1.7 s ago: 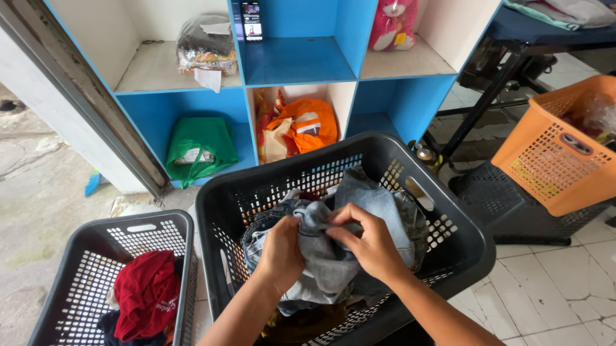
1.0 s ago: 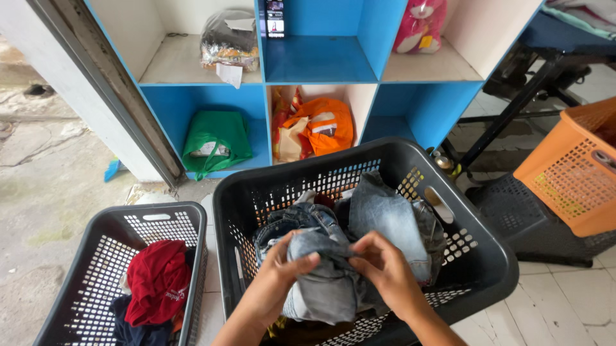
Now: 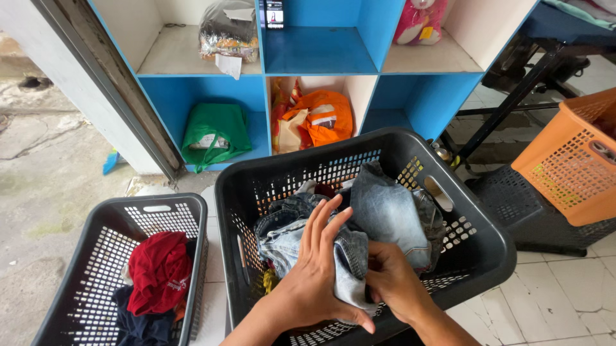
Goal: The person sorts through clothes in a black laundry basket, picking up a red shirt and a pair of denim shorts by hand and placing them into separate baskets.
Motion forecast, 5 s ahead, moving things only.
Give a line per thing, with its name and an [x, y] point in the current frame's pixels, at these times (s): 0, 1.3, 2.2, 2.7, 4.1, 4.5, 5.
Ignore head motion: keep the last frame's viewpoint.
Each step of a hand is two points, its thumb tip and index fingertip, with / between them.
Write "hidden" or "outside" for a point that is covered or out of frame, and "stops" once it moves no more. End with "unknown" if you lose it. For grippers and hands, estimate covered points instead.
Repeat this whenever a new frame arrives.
light blue denim shorts: [322, 255] [344, 249] [340, 248] [350, 230] [356, 230] [345, 249] [335, 236]
left hand: [370, 334]/[343, 210] [354, 240]/[346, 239] [349, 290]/[338, 214] [335, 220]/[310, 182] [341, 250]/[339, 217] [362, 254]/[348, 223] [339, 197]/[334, 183]
right hand: [352, 267]/[346, 266] [386, 244]/[380, 231] [360, 243]/[362, 233] [437, 194]/[444, 202] [427, 221]/[415, 214] [383, 239]/[389, 224] [454, 189]/[447, 181]

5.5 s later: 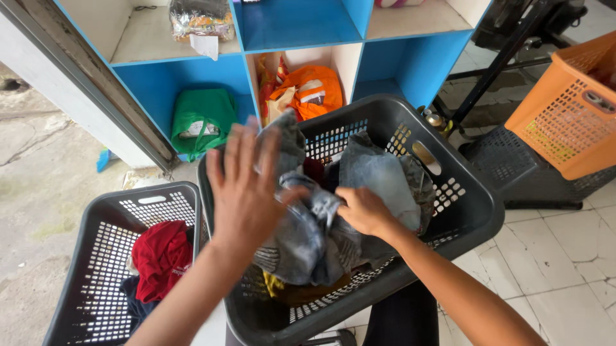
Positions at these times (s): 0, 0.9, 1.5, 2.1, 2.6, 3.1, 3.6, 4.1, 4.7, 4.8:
light blue denim shorts: [296, 216] [331, 227] [339, 218] [316, 234] [320, 235] [301, 239] [299, 236] [286, 243] [330, 216] [335, 207]
left hand: [301, 196]/[269, 134] [318, 178]/[316, 191] [311, 226]/[321, 186] [302, 178]/[323, 183] [312, 167]/[315, 162] [312, 203]/[306, 181] [301, 177]/[290, 179] [292, 139]/[298, 171] [331, 148]/[288, 161] [350, 187]/[310, 195]
right hand: [334, 208]/[337, 206] [368, 228]/[359, 215] [393, 189]/[378, 181] [348, 236]/[342, 223] [347, 207]/[352, 202] [320, 222]/[332, 213] [333, 205]/[337, 179] [297, 245]/[306, 244] [381, 171]/[388, 172] [378, 175]/[387, 175]

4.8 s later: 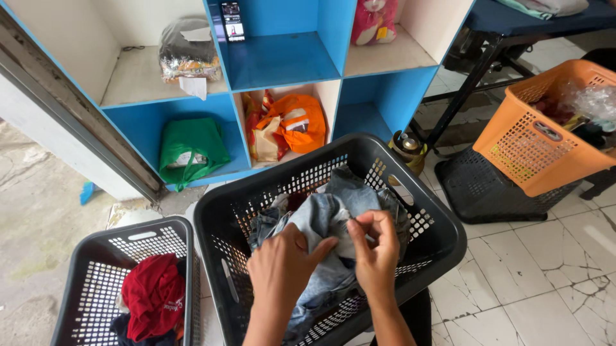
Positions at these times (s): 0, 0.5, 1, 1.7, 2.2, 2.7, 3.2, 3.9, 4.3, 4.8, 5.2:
light blue denim shorts: [318, 255] [310, 249] [308, 230] [296, 226] [307, 222] [299, 229] [309, 227] [315, 225] [323, 231] [327, 231] [328, 229]
left hand: [328, 237]/[296, 246] [300, 218]/[305, 225] [350, 272]/[309, 199] [320, 226]/[293, 213] [296, 206]/[299, 215] [324, 221]/[317, 229] [321, 233]/[308, 197] [355, 235]/[325, 223] [342, 247]/[328, 224] [347, 250]/[340, 230] [357, 228]/[382, 207]
right hand: [351, 224]/[359, 223] [334, 236]/[338, 228] [328, 221]/[333, 220] [336, 229]/[338, 232] [361, 213]/[367, 210] [337, 231]/[338, 221] [358, 212]/[357, 212] [369, 208]/[367, 206] [386, 205]/[393, 203] [413, 238]/[405, 232] [397, 223]/[391, 221]

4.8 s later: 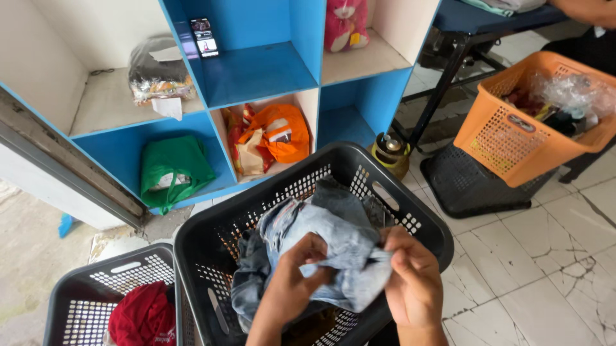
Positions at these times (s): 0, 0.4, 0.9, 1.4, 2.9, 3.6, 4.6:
light blue denim shorts: [308, 252] [306, 251] [303, 259] [281, 258] [297, 255] [300, 264] [300, 257]
left hand: [330, 268]/[321, 249] [335, 250]/[358, 228] [311, 235]/[307, 227] [343, 272]/[325, 223] [333, 276]/[303, 202] [297, 258]/[288, 251] [298, 251]/[277, 199]
right hand: [394, 254]/[386, 247] [377, 238]/[372, 236] [353, 234]/[353, 228] [342, 248]/[341, 235] [368, 244]/[373, 214] [356, 250]/[352, 236] [389, 222]/[382, 216]

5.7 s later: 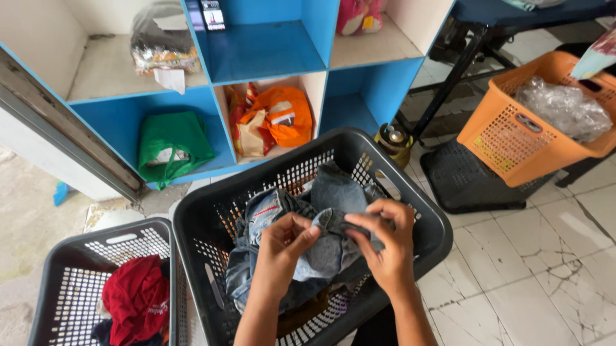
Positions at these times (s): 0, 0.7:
left hand: [316, 231]/[313, 235] [325, 237]/[327, 217]
right hand: [347, 232]/[352, 220] [400, 213]/[389, 211]

